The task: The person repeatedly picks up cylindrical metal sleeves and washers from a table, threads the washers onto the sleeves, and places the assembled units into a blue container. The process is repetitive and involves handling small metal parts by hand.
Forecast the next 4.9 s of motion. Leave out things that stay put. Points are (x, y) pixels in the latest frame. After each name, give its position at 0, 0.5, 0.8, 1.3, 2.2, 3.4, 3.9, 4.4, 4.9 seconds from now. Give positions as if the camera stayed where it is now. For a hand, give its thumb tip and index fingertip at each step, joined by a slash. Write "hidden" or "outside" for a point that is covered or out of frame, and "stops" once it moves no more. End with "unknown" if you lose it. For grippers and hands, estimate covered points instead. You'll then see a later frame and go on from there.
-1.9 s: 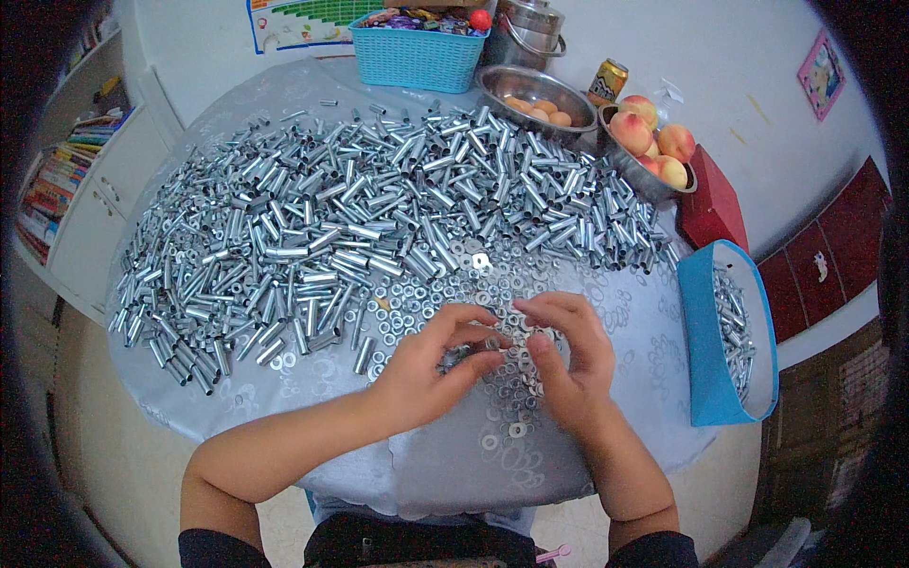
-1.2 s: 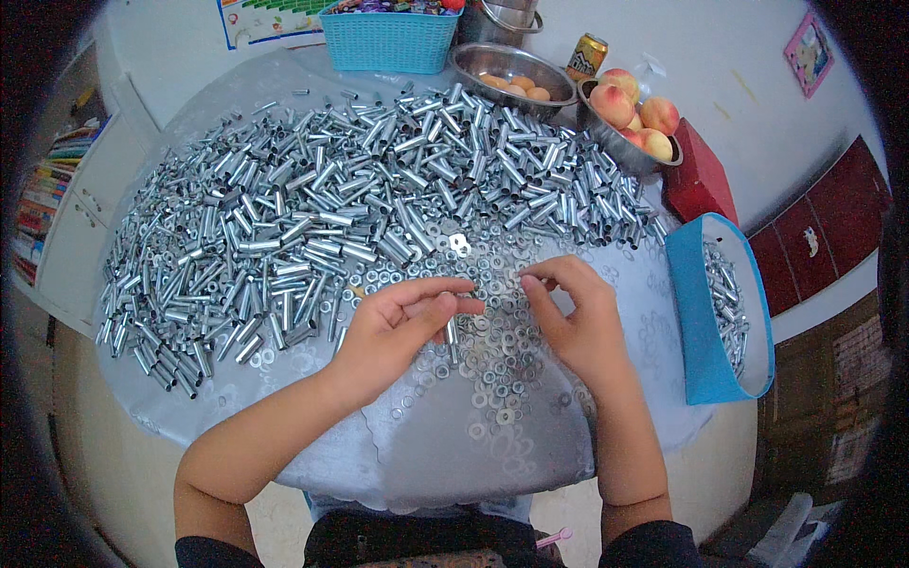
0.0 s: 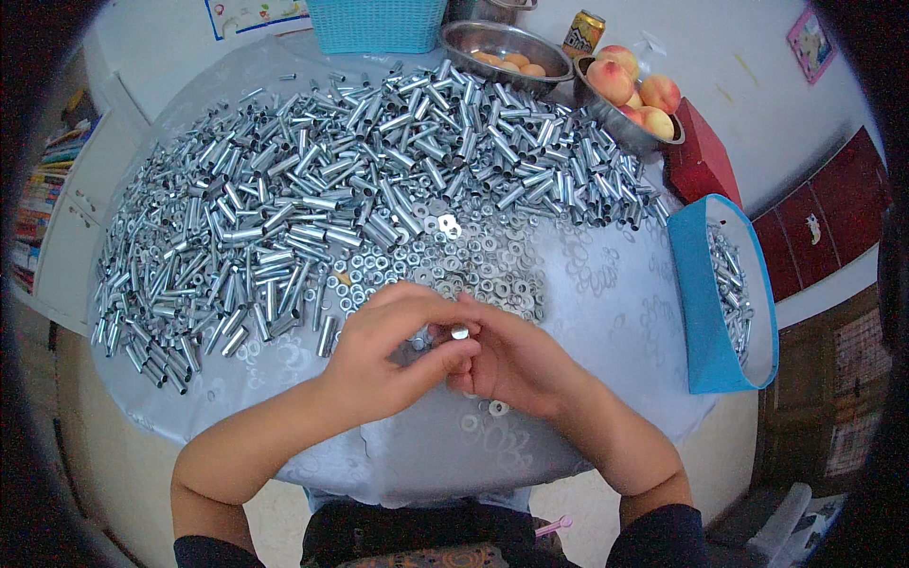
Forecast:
silver metal sleeve: (438, 337) (432, 342) (429, 345) (472, 283) (490, 272) (470, 300) (442, 254) (454, 270) (452, 268)
silver threaded bolt: (459, 332) (427, 313) (404, 299) (437, 269) (436, 272) (476, 300) (448, 253) (459, 268) (457, 266)
left hand: (465, 352)/(468, 316) (446, 327)/(453, 285) (376, 265)/(378, 225) (394, 250)/(401, 239) (394, 251)/(401, 238) (441, 314)/(442, 303) (409, 264)/(412, 259) (422, 279)/(424, 271) (419, 275)/(424, 269)
right hand: (470, 296)/(437, 318) (462, 303)/(434, 328) (444, 338)/(431, 338) (478, 304)/(478, 269) (503, 285)/(503, 256) (480, 310)/(477, 281) (472, 328)/(470, 306) (486, 326)/(483, 303) (489, 312)/(489, 294)

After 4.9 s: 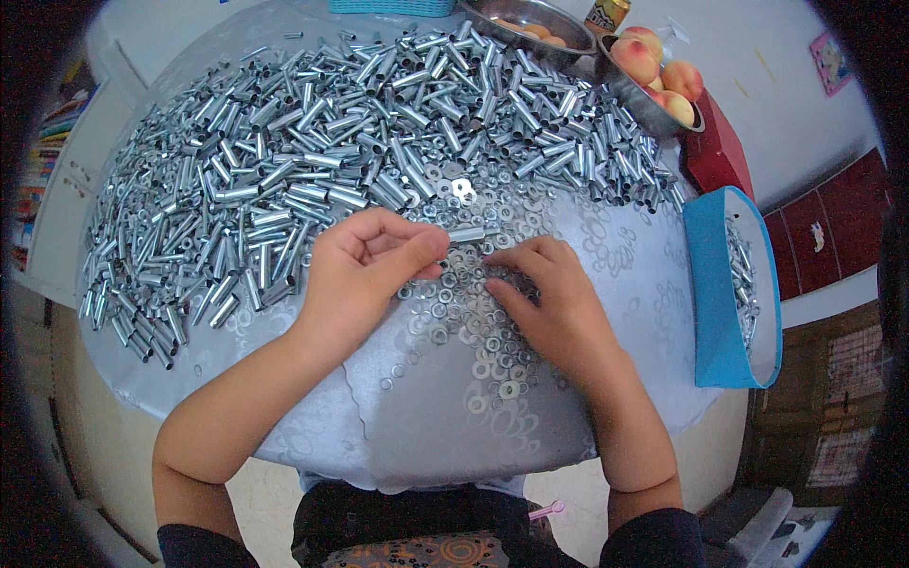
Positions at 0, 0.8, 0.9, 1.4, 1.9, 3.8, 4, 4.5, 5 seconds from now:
left hand: (429, 242)/(434, 236) (432, 246)/(434, 237) (432, 245)/(434, 236) (431, 242)/(433, 235) (429, 239)/(431, 233) (416, 225)/(426, 242) stops
right hand: (501, 287)/(502, 267) (511, 277)/(504, 263) (511, 279)/(504, 261) (500, 279)/(491, 254) (495, 286)/(489, 260) (510, 291)/(510, 267) (509, 298)/(505, 273) (526, 292)/(519, 269) (514, 289)/(517, 279)

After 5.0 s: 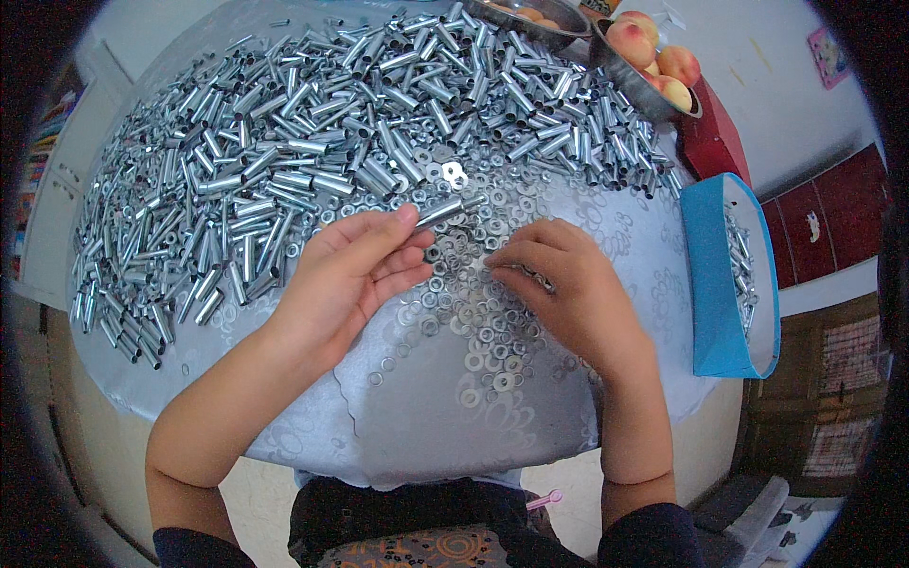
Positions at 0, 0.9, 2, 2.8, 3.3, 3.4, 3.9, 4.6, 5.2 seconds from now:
silver metal sleeve: (440, 212) hidden (443, 211) (442, 210) (442, 210) (442, 210) (442, 209) (441, 212) (473, 255)
silver threaded bolt: (447, 209) hidden (450, 208) (449, 207) (449, 207) (449, 207) (449, 206) (448, 209) (483, 254)
right hand: (508, 277)/(511, 266) (499, 283)/(502, 266) (493, 288)/(497, 264) (504, 299)/(498, 273) (497, 293)/(495, 274) (497, 292)/(495, 273) (504, 298)/(496, 273) (494, 296)/(497, 279) (527, 264)/(526, 241)

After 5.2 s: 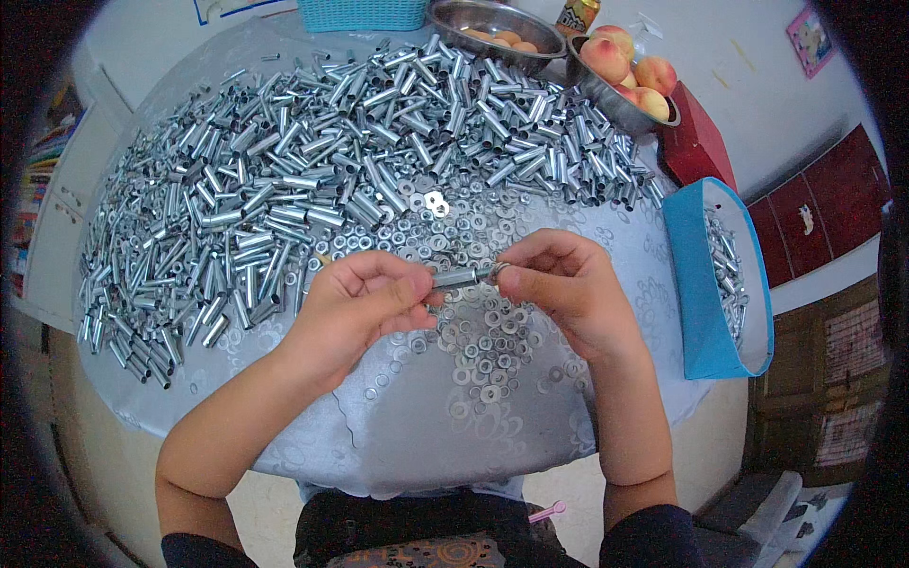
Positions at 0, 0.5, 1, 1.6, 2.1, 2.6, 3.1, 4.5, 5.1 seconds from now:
silver metal sleeve: (453, 278) (453, 285) (437, 258) (437, 249) (442, 251) (453, 268) (449, 267) (449, 280) (451, 279)
silver threaded bolt: (462, 277) (462, 283) (446, 257) (444, 247) (450, 249) (458, 268) (456, 266) (456, 280) (458, 279)
flat metal washer: (496, 273) (479, 282) (458, 255) (459, 244) (465, 245) (478, 265) (473, 264) (471, 280) (472, 279)
silver hex nut: hidden hidden hidden hidden (429, 348) (490, 263) (490, 261) (483, 280) (481, 279)
left hand: (416, 278)/(426, 276) (420, 285)/(427, 285) (403, 262)/(419, 260) (398, 254)/(415, 253) (406, 254)/(422, 257) (412, 267)/(425, 270) (414, 267)/(424, 268) (418, 281)/(420, 271) (419, 281)/(423, 274)
right hand: (502, 283)/(500, 262) (498, 292)/(493, 270) (478, 293)/(480, 256) (443, 348)/(437, 312) (443, 358)/(431, 335) (485, 283)/(493, 248) (492, 276)/(495, 244) (472, 305)/(478, 272) (464, 307)/(478, 266)

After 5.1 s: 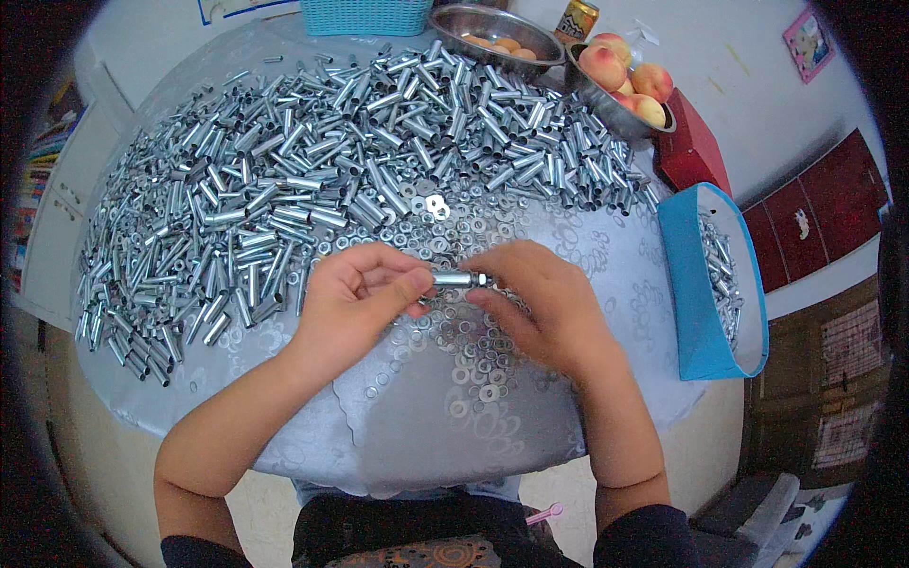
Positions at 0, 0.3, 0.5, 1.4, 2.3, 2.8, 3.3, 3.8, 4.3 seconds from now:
silver metal sleeve: (452, 280) (455, 286) (455, 287) (453, 288) (425, 336) (410, 355) (752, 223) hidden hidden
silver threaded bolt: (459, 280) (460, 286) (461, 287) (459, 289) (432, 336) (412, 357) (750, 227) hidden hidden
flat metal washer: (473, 280) (476, 287) (476, 286) (473, 291) (436, 336) hidden hidden hidden hidden
silver hex nut: (481, 280) (483, 287) (483, 286) (481, 292) (443, 337) hidden hidden hidden hidden
left hand: (421, 281)/(425, 274) (423, 282)/(427, 275) (424, 283)/(428, 276) (425, 284)/(429, 277) (415, 304)/(406, 331) (404, 358)/(374, 320) (432, 321)/(402, 231) (385, 252)/(368, 194) (302, 211)/(301, 180)
right hand: (465, 307)/(478, 267) (472, 310)/(484, 284) (470, 309)/(480, 280) (474, 299)/(482, 298) (436, 336)/(445, 322) (430, 325)/(452, 387) (754, 225)/(726, 210) (581, 193)/(574, 211) (576, 204)/(558, 221)

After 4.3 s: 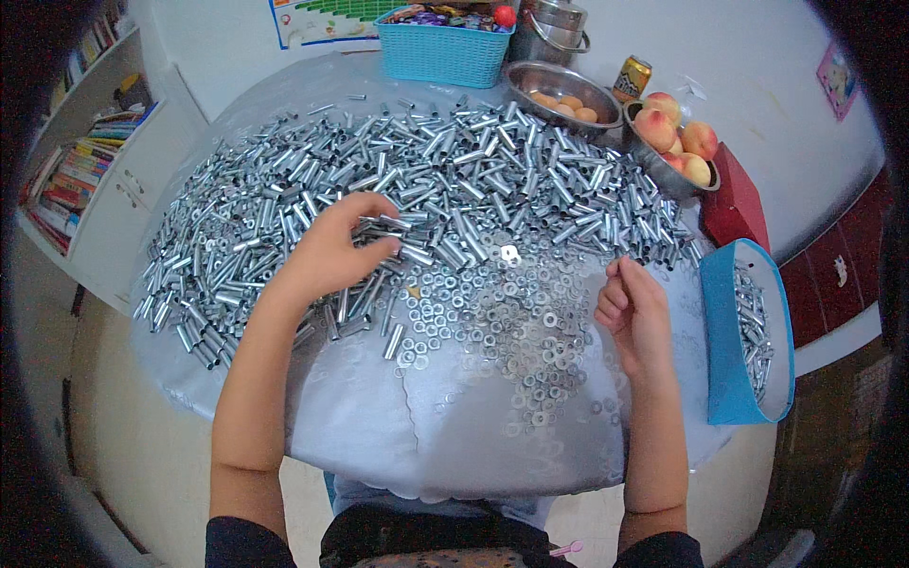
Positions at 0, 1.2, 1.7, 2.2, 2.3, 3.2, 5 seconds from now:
silver threaded bolt: hidden (483, 309) (506, 337) (521, 320) (519, 311) (524, 323) (488, 300)
silver metal sleeve: hidden hidden hidden hidden hidden (494, 324) (489, 303)
left hand: (393, 246)/(392, 218) (469, 323)/(474, 304) (477, 305)/(484, 273) (436, 275)/(456, 247) (436, 272)/(451, 252) (495, 340)/(497, 317) (480, 282)/(476, 273)
right hand: (625, 260)/(609, 273) (517, 351)/(512, 325) (532, 333)/(531, 325) (542, 326)/(546, 315) (546, 322)/(550, 311) (541, 336)/(545, 309) (498, 390)/(483, 375)

